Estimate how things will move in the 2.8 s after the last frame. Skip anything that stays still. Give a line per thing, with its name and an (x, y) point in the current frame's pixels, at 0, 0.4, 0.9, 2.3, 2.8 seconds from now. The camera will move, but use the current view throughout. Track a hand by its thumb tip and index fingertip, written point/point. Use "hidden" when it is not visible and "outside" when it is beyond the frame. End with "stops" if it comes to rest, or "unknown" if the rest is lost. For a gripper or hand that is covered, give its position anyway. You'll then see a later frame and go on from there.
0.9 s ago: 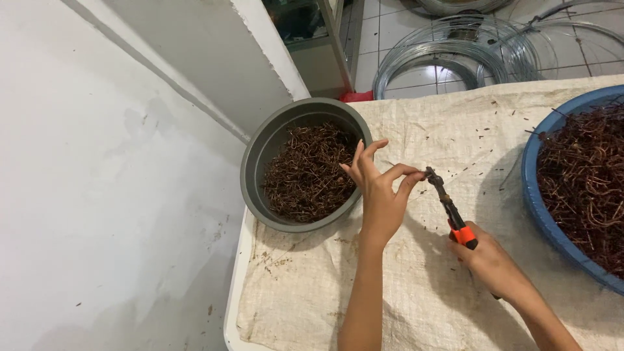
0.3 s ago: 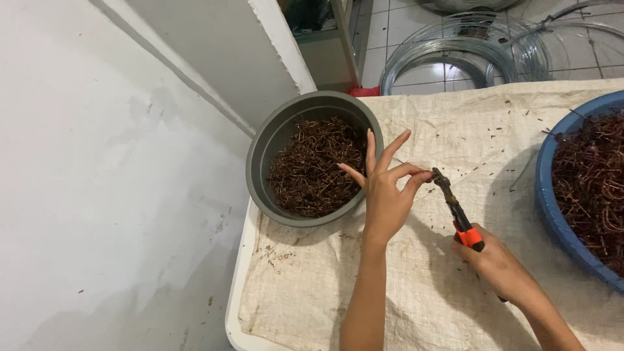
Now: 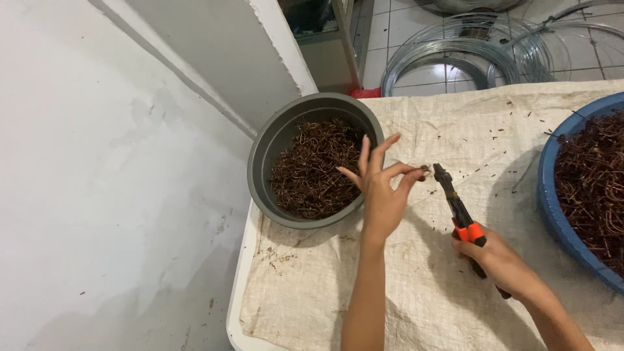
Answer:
black pliers with orange grips: (464, 219) (453, 212) (451, 213) stops
small bent piece of copper wire: (424, 171) (412, 167) stops
left hand: (425, 170)/(421, 177) (409, 167)/(410, 175) (415, 168)/(415, 176) (414, 172)/(413, 179) (412, 167)/(412, 176)
right hand: (451, 240)/(457, 245) (444, 235)/(446, 236) (443, 236)/(439, 229) (444, 236)/(447, 237) (448, 236)/(439, 233)

